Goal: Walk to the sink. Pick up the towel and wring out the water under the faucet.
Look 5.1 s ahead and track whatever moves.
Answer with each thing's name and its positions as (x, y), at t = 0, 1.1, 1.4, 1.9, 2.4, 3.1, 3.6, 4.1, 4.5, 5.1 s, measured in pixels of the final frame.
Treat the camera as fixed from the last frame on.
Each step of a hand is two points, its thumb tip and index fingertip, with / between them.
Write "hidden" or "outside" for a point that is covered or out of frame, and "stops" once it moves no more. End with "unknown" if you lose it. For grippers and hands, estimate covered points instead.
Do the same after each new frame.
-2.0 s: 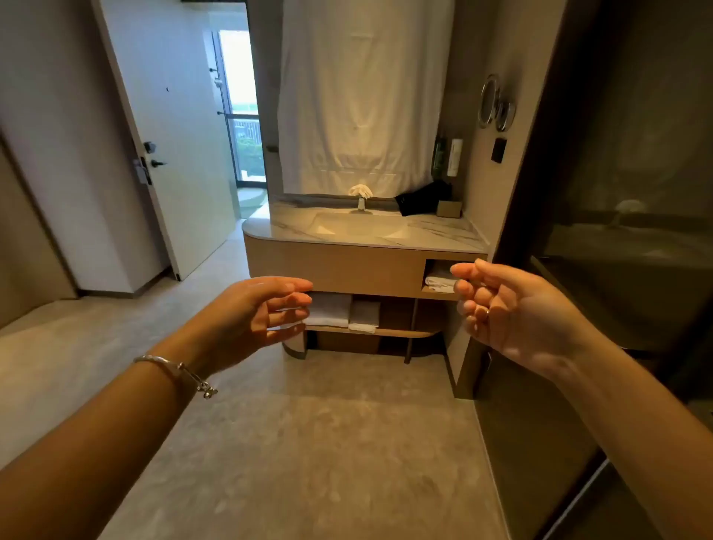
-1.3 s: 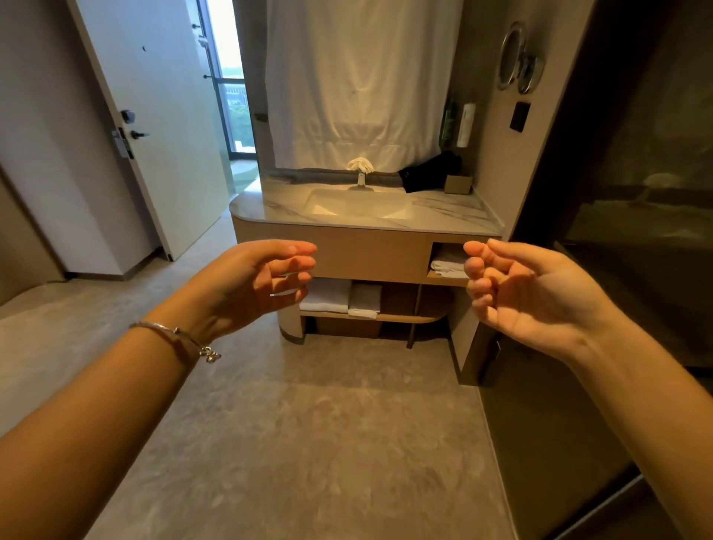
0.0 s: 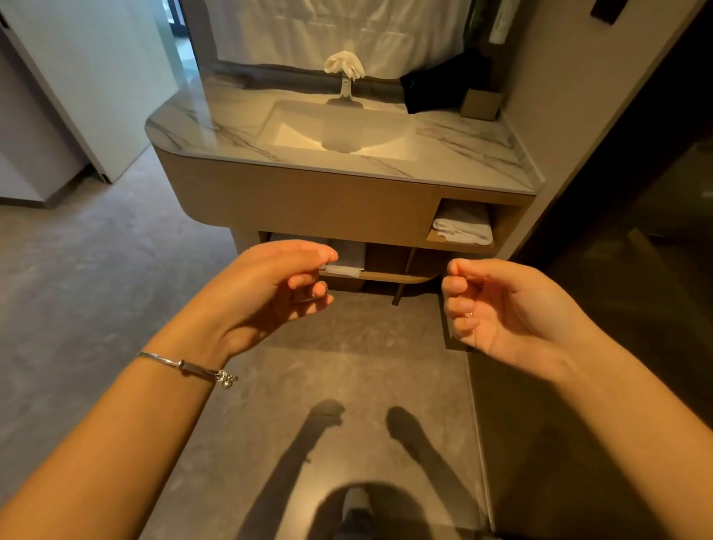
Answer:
small white towel: (344, 63) (344, 63) (344, 63) (344, 63) (344, 63) (344, 63) (341, 65) (346, 41) (351, 68) (355, 53)
left hand: (334, 252)/(343, 257) (325, 111)/(321, 116) (327, 86)/(331, 83) (317, 58)/(317, 57) (327, 54)/(325, 55) (320, 63)/(321, 63) (330, 61)/(336, 60) (331, 37)/(333, 33) (339, 59)/(338, 59) (351, 36)/(358, 32)
right hand: (452, 267)/(450, 274) (398, 112)/(400, 115) (395, 84)/(394, 87) (369, 49)/(370, 54) (376, 35)/(375, 38) (365, 64)/(363, 70) (352, 68)/(348, 71) (361, 47)/(357, 44) (375, 53)/(354, 68) (360, 36)/(341, 53)

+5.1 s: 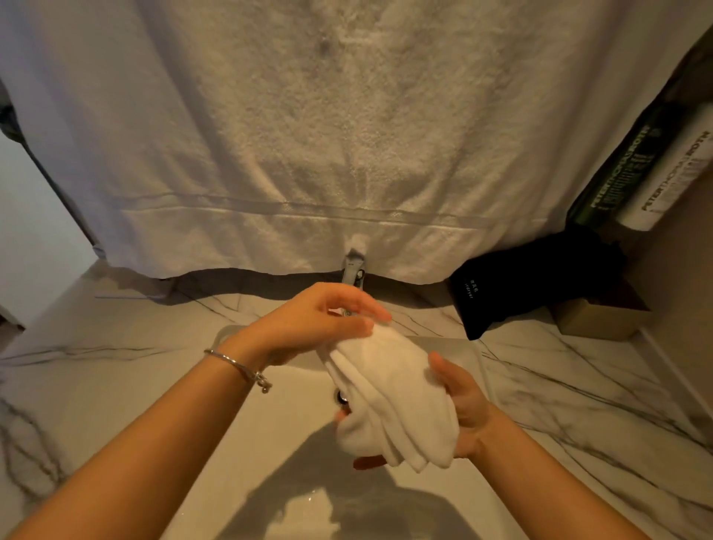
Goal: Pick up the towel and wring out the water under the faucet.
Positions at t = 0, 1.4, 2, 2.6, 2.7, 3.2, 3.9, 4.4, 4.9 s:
small white towel: (392, 395) (397, 386) (370, 377) (394, 371) (398, 378) (376, 388) (370, 395) (381, 399) (371, 403)
left hand: (377, 326)/(395, 316) (381, 350)/(377, 321) (369, 404)/(360, 382) (359, 360)/(359, 331) (366, 358)/(368, 332) (352, 394)/(359, 382) (350, 407)/(347, 387) (346, 386)/(353, 369) (354, 424)/(352, 421)
right hand: (405, 354)/(348, 366) (386, 338)/(353, 378) (377, 393)/(380, 360) (392, 331)/(380, 378) (388, 338)/(371, 388) (390, 406)/(382, 379) (364, 438)/(380, 384) (376, 439)/(368, 428) (388, 396)/(375, 367)

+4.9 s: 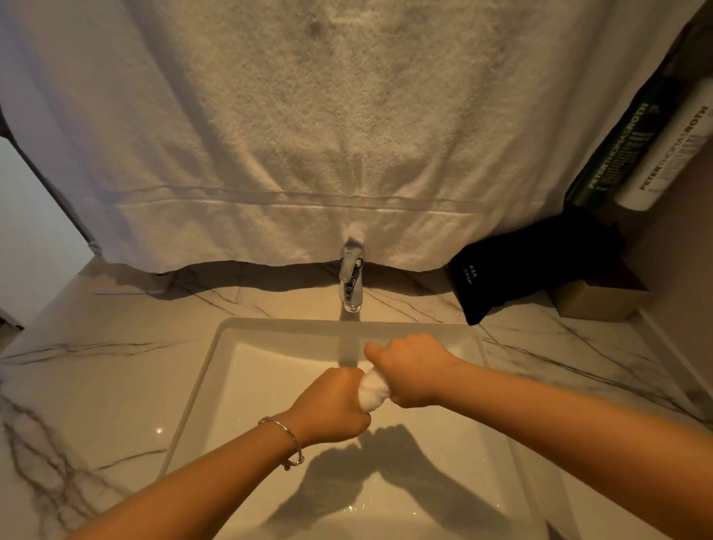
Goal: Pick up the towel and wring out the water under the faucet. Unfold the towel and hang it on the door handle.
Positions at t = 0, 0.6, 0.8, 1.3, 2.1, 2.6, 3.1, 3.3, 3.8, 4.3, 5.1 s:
small white towel: (373, 390) (375, 380) (401, 375) (376, 378) (368, 336) (367, 339) (396, 345) (412, 352) (518, 410) (455, 388) (484, 454)
left hand: (357, 410)/(355, 408) (360, 398)/(359, 378) (362, 354)/(371, 332) (353, 383)/(358, 374) (365, 371)/(368, 363) (362, 375)/(362, 368) (392, 373)/(386, 358) (410, 372)/(409, 352) (479, 367)/(504, 322) (453, 401)/(447, 377) (491, 371)/(485, 339)
right hand: (389, 382)/(376, 354) (376, 424)/(388, 364) (375, 353)/(373, 385) (389, 401)/(383, 374) (374, 335)/(373, 304) (374, 339)/(374, 307) (407, 361)/(413, 329) (421, 385)/(439, 346) (549, 421)/(517, 412) (471, 400)/(461, 402) (524, 365)/(529, 400)

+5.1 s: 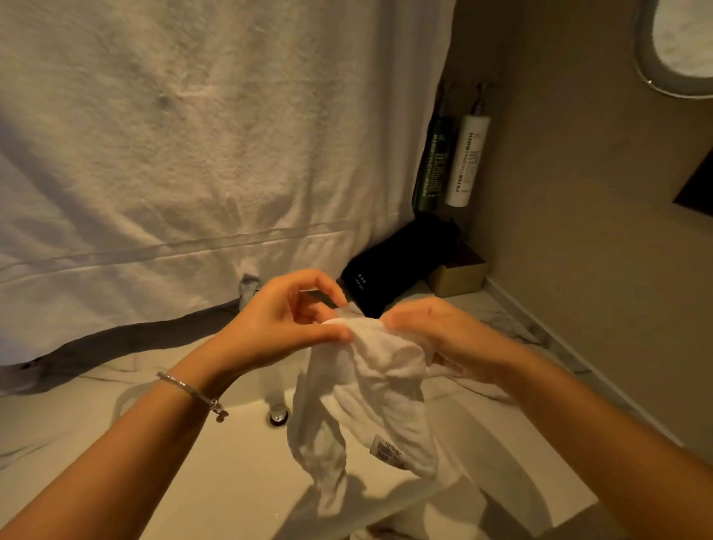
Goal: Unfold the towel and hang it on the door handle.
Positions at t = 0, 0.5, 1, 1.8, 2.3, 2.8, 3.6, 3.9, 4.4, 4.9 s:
small white towel: (362, 395) (346, 346) (557, 374) hidden hidden hidden hidden hidden hidden hidden
left hand: (352, 333)/(348, 314) (366, 272)/(367, 290) (460, 387)/(472, 383) unknown
right hand: (377, 324)/(381, 345) (358, 323)/(349, 306) (638, 322)/(619, 329) unknown

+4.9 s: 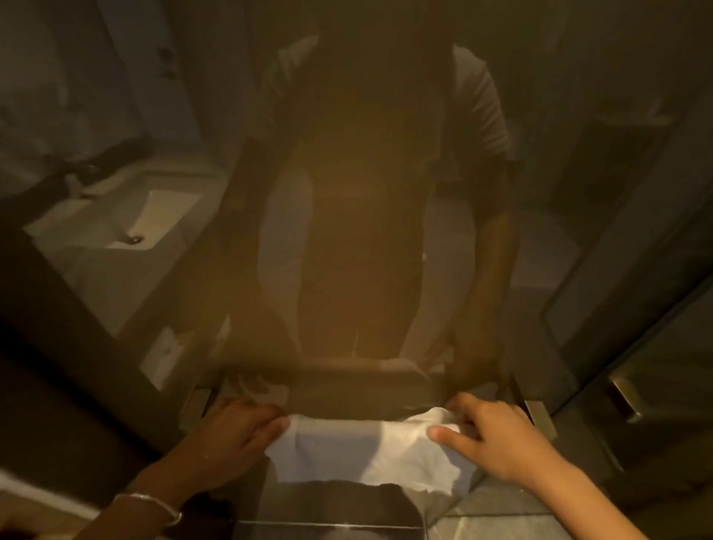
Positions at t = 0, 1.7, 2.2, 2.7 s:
small white towel: (368, 451) (355, 459) (355, 455) (356, 443)
left hand: (287, 417)/(292, 427) (250, 475)/(252, 460) (251, 484)/(254, 473) (227, 508)/(222, 509)
right hand: (429, 425)/(440, 413) (452, 470)/(442, 468) (446, 480)/(439, 485) (471, 485)/(471, 486)

